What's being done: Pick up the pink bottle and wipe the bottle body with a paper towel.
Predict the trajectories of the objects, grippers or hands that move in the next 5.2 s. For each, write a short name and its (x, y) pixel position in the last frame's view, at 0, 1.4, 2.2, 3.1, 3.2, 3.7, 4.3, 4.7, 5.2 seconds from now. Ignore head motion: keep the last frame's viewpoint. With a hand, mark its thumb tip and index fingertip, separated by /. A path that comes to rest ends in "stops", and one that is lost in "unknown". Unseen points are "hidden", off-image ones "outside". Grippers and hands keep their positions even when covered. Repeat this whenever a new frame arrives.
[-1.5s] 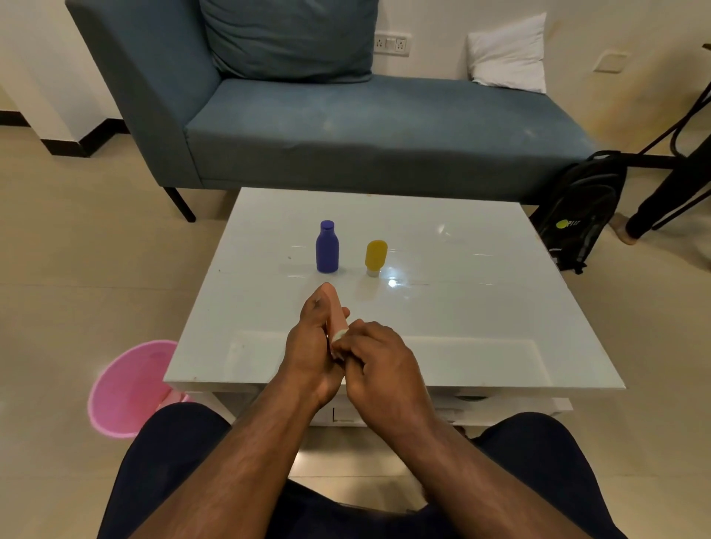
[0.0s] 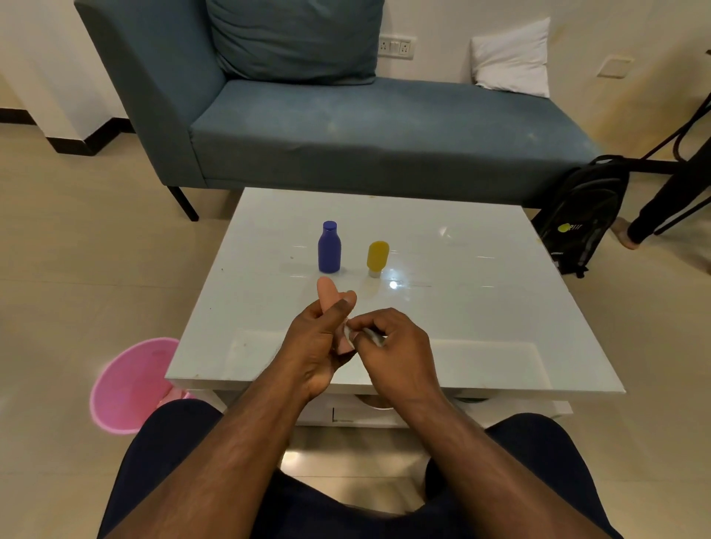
pink bottle: (332, 308) (360, 345) (369, 343) (359, 316) (354, 312) (347, 332) (335, 360) (338, 359) (347, 353)
white paper towel: (358, 332) (368, 318) (375, 313) (364, 298) (359, 301) (355, 340) (347, 354) (349, 352) (364, 341)
left hand: (354, 297)/(351, 300) (349, 318)/(357, 325) (366, 314)/(375, 315) (347, 297)/(361, 291) (343, 294)/(356, 291) (337, 328)/(340, 316) (332, 352)/(347, 357) (335, 350)/(348, 356) (344, 348)/(352, 350)
right hand: (359, 327)/(350, 323) (378, 310)/(366, 302) (379, 311)/(369, 298) (369, 299)/(362, 289) (366, 302)/(357, 293) (369, 346)/(354, 337) (355, 376)/(341, 363) (355, 359)/(348, 353) (376, 343)/(365, 337)

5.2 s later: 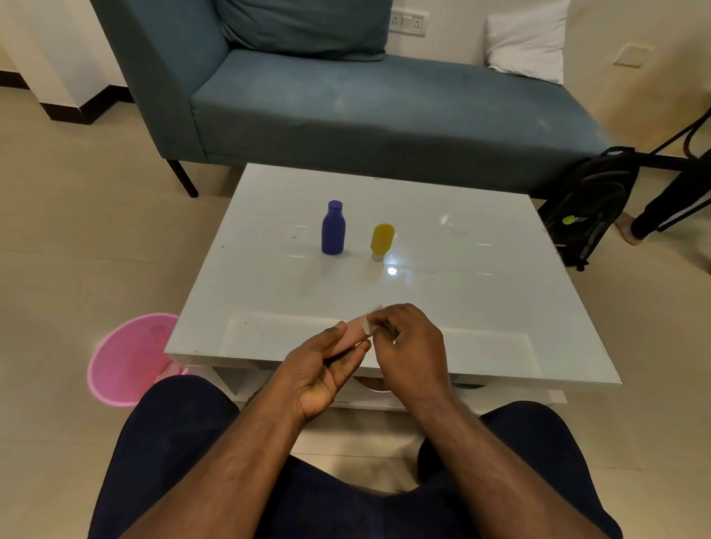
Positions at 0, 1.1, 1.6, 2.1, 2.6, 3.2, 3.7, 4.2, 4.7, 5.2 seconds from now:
white paper towel: (369, 323) (375, 310) (371, 308) (364, 313) (366, 303) (355, 311) (359, 307) (372, 298) (357, 310) (372, 297)
left hand: (348, 330)/(355, 333) (354, 328)/(367, 322) (356, 327)/(368, 320) (356, 314)/(378, 332) (352, 310)/(378, 338) (345, 310)/(375, 337) (347, 311)/(376, 338) (351, 312)/(378, 343) (341, 308)/(379, 340) (342, 307)/(375, 351)
right hand: (381, 325)/(370, 320) (387, 313)/(376, 301) (383, 314)/(372, 302) (374, 318)/(362, 308) (376, 309)/(365, 297) (359, 326)/(348, 311) (368, 313)/(358, 298) (381, 307)/(371, 294) (367, 323)/(352, 309) (381, 308)/(368, 295)

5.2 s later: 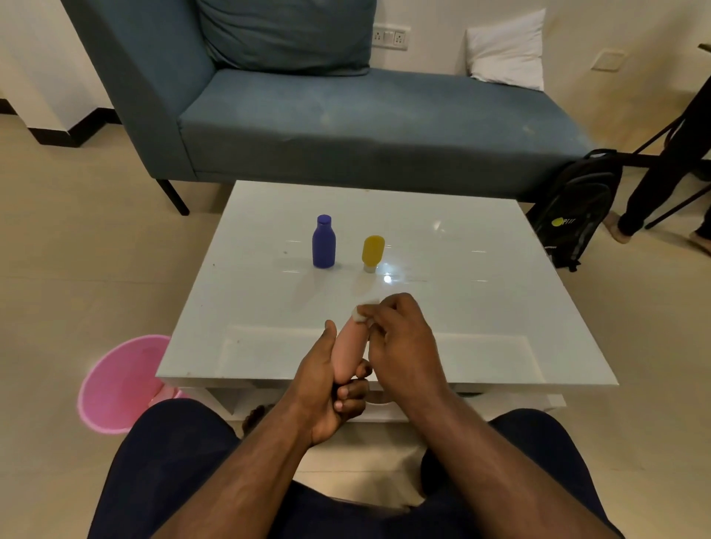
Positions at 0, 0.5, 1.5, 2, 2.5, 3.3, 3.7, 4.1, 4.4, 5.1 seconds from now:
pink bottle: (350, 346) (348, 345) (359, 330) (336, 308) (356, 312) (348, 323) (354, 320) (367, 310) (366, 303) (393, 302)
white paper towel: (362, 312) (352, 318) (376, 301) (356, 316) (362, 293) (357, 293) (361, 291) (372, 286) (371, 299) (421, 298)
left hand: (333, 323)/(368, 366) (343, 321)/(372, 347) (363, 332)/(360, 318) (344, 300)/(358, 299) (366, 319)/(372, 302) (369, 321)/(364, 296) (367, 309)/(362, 293) (370, 315)/(368, 296) (367, 313)/(364, 300) (397, 311)/(384, 297)
right hand: (372, 323)/(359, 310) (356, 336)/(344, 319) (390, 306)/(376, 297) (361, 319)/(353, 306) (367, 304)/(359, 286) (358, 334)/(354, 305) (368, 322)/(360, 299) (379, 300)/(374, 282) (368, 323)/(362, 305) (423, 297)/(417, 286)

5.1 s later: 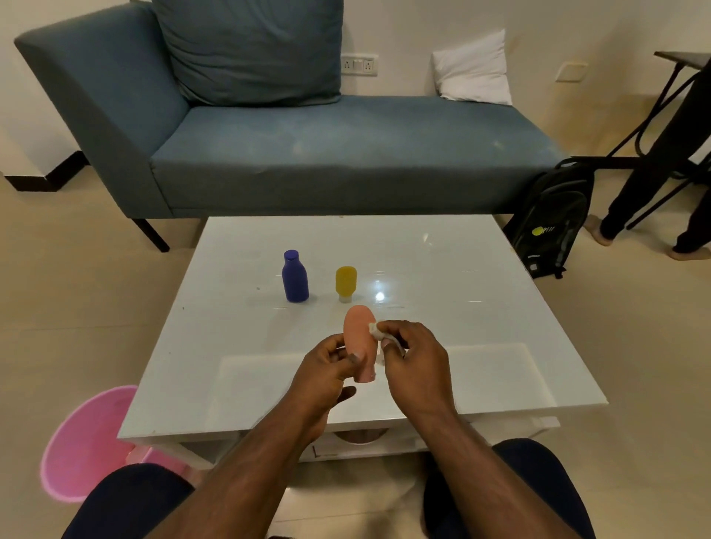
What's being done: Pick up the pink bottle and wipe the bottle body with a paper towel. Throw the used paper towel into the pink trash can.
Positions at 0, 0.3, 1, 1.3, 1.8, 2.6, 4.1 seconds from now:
pink bottle: (360, 341) (377, 331) (392, 285) stops
white paper towel: (384, 338) (404, 324) (404, 298) (406, 306) (409, 306) (380, 318) (227, 334)
left hand: (363, 350)/(352, 334) (382, 337)/(366, 323) (388, 296)/(390, 283) (388, 292)/(388, 280) (385, 296)/(377, 278) (373, 314)/(376, 313) (218, 336)/(219, 323)
right hand: (386, 336)/(379, 325) (406, 323)/(400, 310) (411, 300)/(406, 290) (412, 303)/(409, 294) (414, 303)/(412, 296) (380, 312)/(379, 308) (235, 324)/(241, 298)

